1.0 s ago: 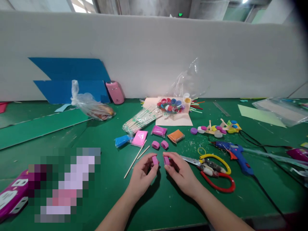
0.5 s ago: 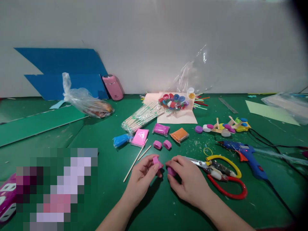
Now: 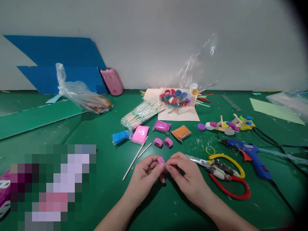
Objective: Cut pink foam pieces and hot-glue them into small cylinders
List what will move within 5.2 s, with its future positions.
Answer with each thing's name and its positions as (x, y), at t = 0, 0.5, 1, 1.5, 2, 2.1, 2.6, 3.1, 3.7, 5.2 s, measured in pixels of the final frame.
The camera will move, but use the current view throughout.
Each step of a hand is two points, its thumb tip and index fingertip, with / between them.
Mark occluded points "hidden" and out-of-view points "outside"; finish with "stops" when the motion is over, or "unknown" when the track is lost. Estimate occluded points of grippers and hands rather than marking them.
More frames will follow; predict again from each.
pink bottle cap: (161, 160) (162, 162) (158, 161) (157, 159) (157, 159) (157, 160) (156, 159) (161, 160) (159, 153) (162, 161)
blue hot glue gun: (246, 150) (246, 150) (246, 150) (246, 150) (246, 150) (247, 149) (248, 151) (270, 153) (238, 159) (206, 163)
left hand: (164, 165)/(165, 163) (164, 164)/(168, 167) (159, 159)/(165, 165) (157, 158)/(162, 155) (156, 158)/(159, 158) (156, 158)/(159, 157) (157, 158)/(159, 157) (162, 165)/(165, 158) (160, 156)/(162, 151) (160, 159)/(165, 158)
right hand: (169, 167)/(165, 171) (169, 165)/(167, 175) (177, 163)/(177, 174) (199, 175)/(193, 167) (249, 156)/(253, 148) (249, 157)/(254, 150) (249, 158)/(255, 159) (269, 167)/(267, 173) (237, 175)/(234, 180) (208, 181)/(200, 178)

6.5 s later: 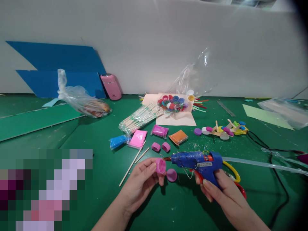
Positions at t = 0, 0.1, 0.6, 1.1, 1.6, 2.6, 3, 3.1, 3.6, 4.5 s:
blue hot glue gun: (203, 164) (202, 164) (203, 163) (204, 163) (204, 163) (204, 167) (204, 169) (204, 169) (204, 171) (202, 171)
right hand: (205, 180)/(198, 178) (204, 180)/(197, 178) (205, 180)/(199, 179) (205, 179)/(200, 182) (205, 179)/(200, 182) (207, 183)/(202, 187) (206, 185)/(201, 186) (206, 185)/(201, 186) (206, 188)/(200, 188) (203, 186)/(198, 186)

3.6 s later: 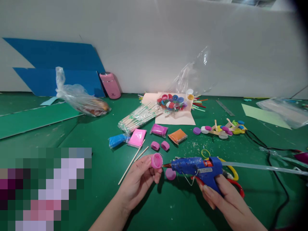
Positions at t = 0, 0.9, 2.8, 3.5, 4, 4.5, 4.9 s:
pink bottle cap: (157, 161) (158, 161) (158, 162) (156, 159) (158, 160) (159, 162) (162, 165)
purplish pink bottle cap: (170, 174) (170, 174) (170, 174) (170, 174) (170, 174) (172, 165) (168, 166)
blue hot glue gun: (203, 169) (200, 169) hidden (236, 148) (233, 152) stops
left hand: (154, 159)/(159, 163) (154, 160)/(161, 160) (154, 160)/(161, 160) (153, 158)/(159, 158) (157, 159)/(160, 157) (159, 162)/(162, 157) (163, 167)/(165, 161)

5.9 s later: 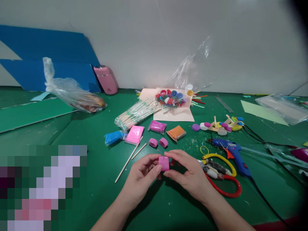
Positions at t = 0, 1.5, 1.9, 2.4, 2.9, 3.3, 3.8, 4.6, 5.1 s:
left hand: (162, 166)/(165, 158) (163, 171)/(164, 157) (162, 173)/(166, 157) (163, 174)/(167, 159) (163, 173)/(167, 158) (163, 173)/(166, 159) (163, 174)/(166, 159) (163, 171)/(165, 157) (160, 161)/(164, 160)

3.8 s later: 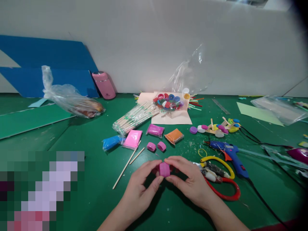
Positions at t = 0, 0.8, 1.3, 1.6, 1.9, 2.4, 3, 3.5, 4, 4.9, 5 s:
left hand: (161, 179)/(164, 164) (161, 176)/(163, 162) (157, 165)/(162, 165) (160, 169)/(164, 161) (163, 176)/(163, 159) (163, 177)/(164, 161) (163, 174)/(164, 160) (163, 174)/(164, 160) (162, 175)/(164, 161) (160, 178)/(165, 163) (160, 179)/(164, 163)
right hand: (168, 178)/(164, 163) (168, 178)/(163, 160) (166, 178)/(163, 155) (167, 175)/(162, 159) (167, 176)/(163, 160) (168, 174)/(163, 160) (168, 175)/(163, 160) (168, 175)/(163, 160) (168, 174)/(164, 157) (169, 176)/(164, 160) (169, 175)/(164, 160)

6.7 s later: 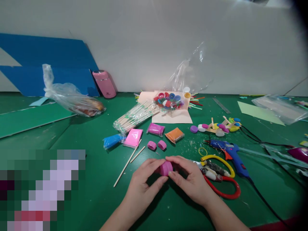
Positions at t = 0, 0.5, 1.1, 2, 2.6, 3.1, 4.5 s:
pink bottle cap: (164, 169) (164, 170) (181, 157) (160, 175) (159, 178) (160, 182) (161, 179)
purplish pink bottle cap: (169, 168) (169, 169) (179, 153) (165, 174) (164, 178) (164, 181) (166, 178)
left hand: (165, 177)/(169, 163) (164, 179)/(169, 165) (153, 165)/(154, 157) (159, 183)/(165, 167) (160, 187)/(166, 173) (161, 189)/(169, 182) (162, 188)/(162, 165)
right hand: (171, 174)/(166, 161) (170, 174)/(165, 162) (186, 152)/(175, 147) (165, 183)/(161, 166) (166, 187)/(162, 172) (168, 190)/(162, 174) (169, 188)/(164, 171)

